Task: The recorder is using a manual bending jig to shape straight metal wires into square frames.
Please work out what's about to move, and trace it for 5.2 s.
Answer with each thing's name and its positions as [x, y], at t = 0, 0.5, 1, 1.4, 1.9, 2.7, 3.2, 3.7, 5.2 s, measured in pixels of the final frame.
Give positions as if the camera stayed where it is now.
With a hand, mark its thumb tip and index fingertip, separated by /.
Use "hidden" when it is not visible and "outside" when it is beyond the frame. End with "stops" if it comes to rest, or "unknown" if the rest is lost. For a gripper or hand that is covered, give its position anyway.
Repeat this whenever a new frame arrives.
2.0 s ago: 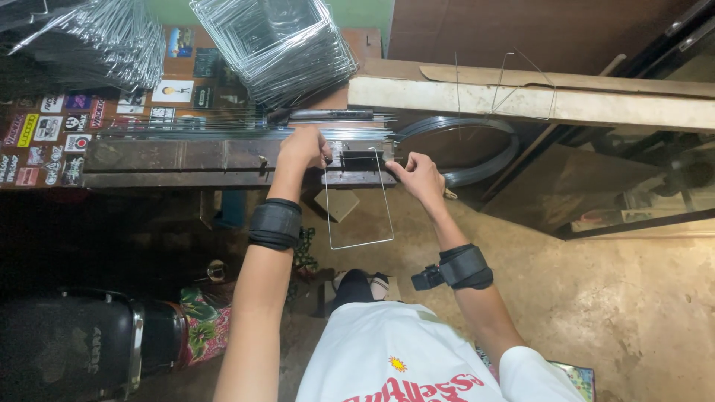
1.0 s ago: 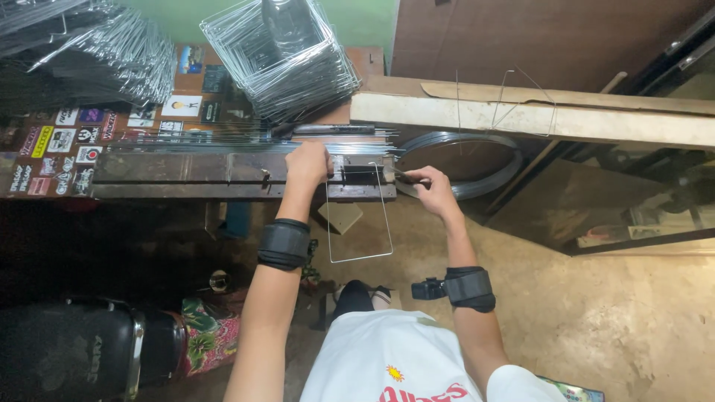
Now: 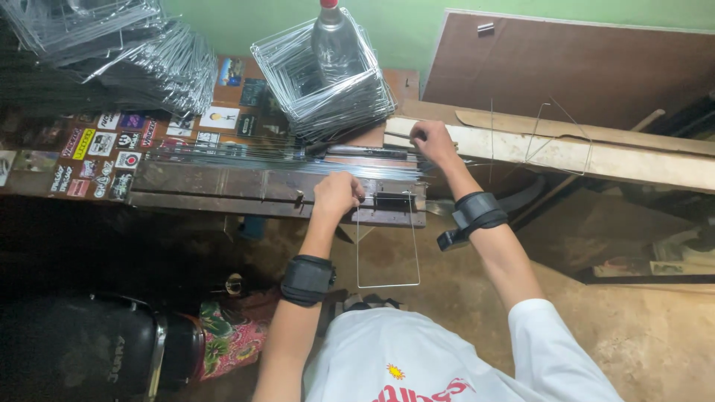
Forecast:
square bent wire frame: [387, 239] [390, 241] [394, 240] [400, 230] [376, 167] [373, 155] [404, 134] [383, 131] [378, 151]
left hand: [357, 203]/[360, 196] [359, 205]/[363, 196] [364, 203]/[367, 193] [368, 199]/[366, 186] [318, 121]/[331, 123] [308, 115]/[317, 112] [376, 159]/[360, 117] [356, 147]/[352, 124] [344, 158]/[346, 154]
right hand: [415, 139]/[413, 135] [424, 151]/[427, 146] [413, 226]/[413, 229] [406, 223]/[404, 226] [422, 141]/[410, 138] [409, 170]/[399, 169] [440, 155]/[429, 161] [419, 151]/[417, 152] [411, 155]/[408, 138]

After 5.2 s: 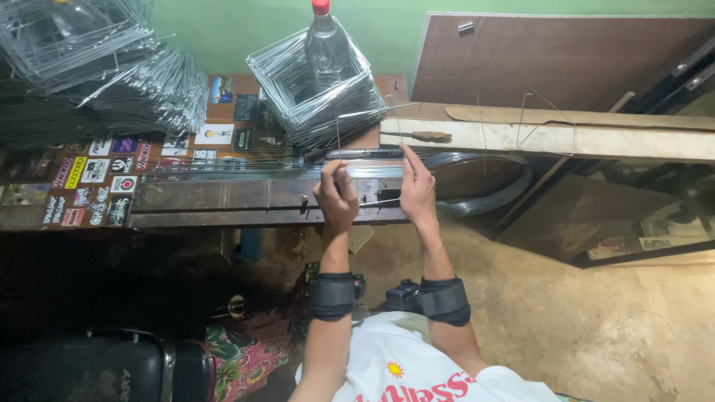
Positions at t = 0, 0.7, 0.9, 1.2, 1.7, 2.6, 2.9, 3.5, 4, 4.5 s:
square bent wire frame: [374, 157] [370, 152] [368, 156] [365, 169] [363, 182] [360, 183] [363, 176] [376, 156] [365, 155] [357, 153]
left hand: [342, 167]/[343, 163] [343, 160]/[342, 153] [342, 160]/[337, 150] [333, 157]/[312, 138] [313, 152]/[316, 170] [300, 158]/[311, 175] [321, 155]/[308, 144] [356, 167]/[355, 154] [330, 156]/[335, 149] [323, 154]/[328, 146]
right hand: [407, 159]/[403, 142] [407, 166]/[406, 149] [403, 169]/[401, 157] [405, 171]/[400, 161] [400, 177]/[393, 174] [406, 167]/[399, 167] [403, 172]/[397, 176] [416, 167]/[409, 172] [402, 174]/[395, 169] [398, 175]/[394, 162]

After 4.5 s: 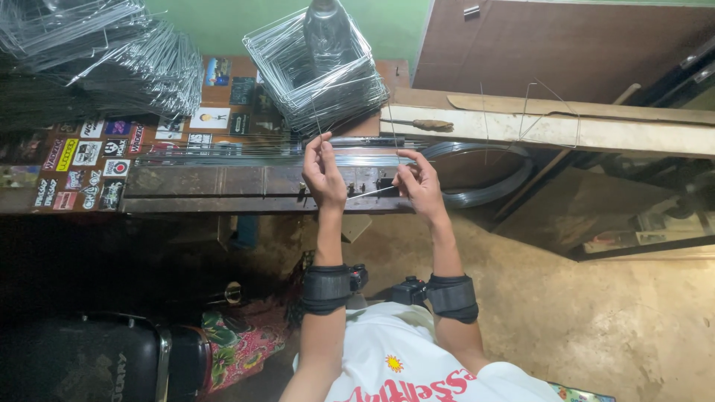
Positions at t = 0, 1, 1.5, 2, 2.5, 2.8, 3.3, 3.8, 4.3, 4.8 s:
square bent wire frame: [360, 143] [361, 171] [366, 178] [368, 184] [363, 173] [362, 172] [362, 157] [373, 167] [379, 161] [384, 155]
left hand: [325, 143]/[330, 135] [309, 142]/[316, 164] [317, 167]/[317, 185] [332, 201]/[330, 191] [321, 144]/[325, 156] [321, 143]/[324, 152] [290, 146]/[300, 153] [331, 146]/[332, 143] [324, 156]/[327, 145] [330, 164]/[330, 143]
right hand: [400, 166]/[396, 153] [406, 163]/[399, 161] [404, 161]/[399, 165] [402, 166]/[399, 178] [407, 167]/[402, 178] [402, 170]/[399, 173] [432, 155]/[426, 159] [418, 160]/[412, 164] [443, 156]/[434, 153] [434, 158]/[427, 153]

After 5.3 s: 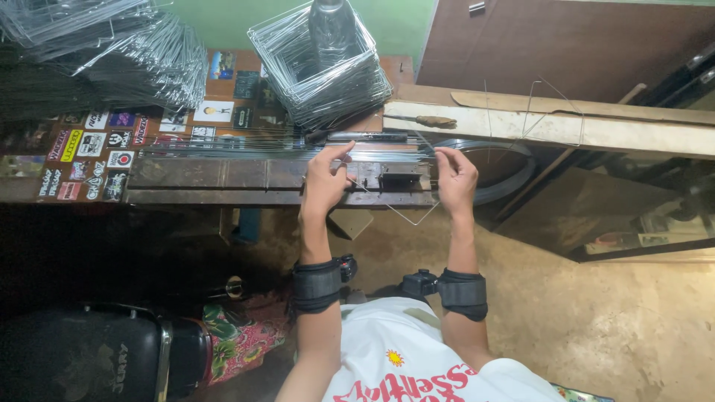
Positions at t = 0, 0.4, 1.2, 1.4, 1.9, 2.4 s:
square bent wire frame: [397, 175] [398, 176] [386, 152] [381, 137] [367, 120] [363, 115]
left hand: [342, 167]/[353, 141] [344, 170]/[362, 142] [335, 159]/[335, 139] [328, 149]/[325, 130] [323, 135]/[316, 116] [317, 131]/[310, 111]
right hand: [437, 153]/[435, 150] [439, 156]/[438, 153] [437, 146]/[440, 133] [432, 146]/[433, 133] [417, 147]/[416, 138] [412, 140]/[412, 132]

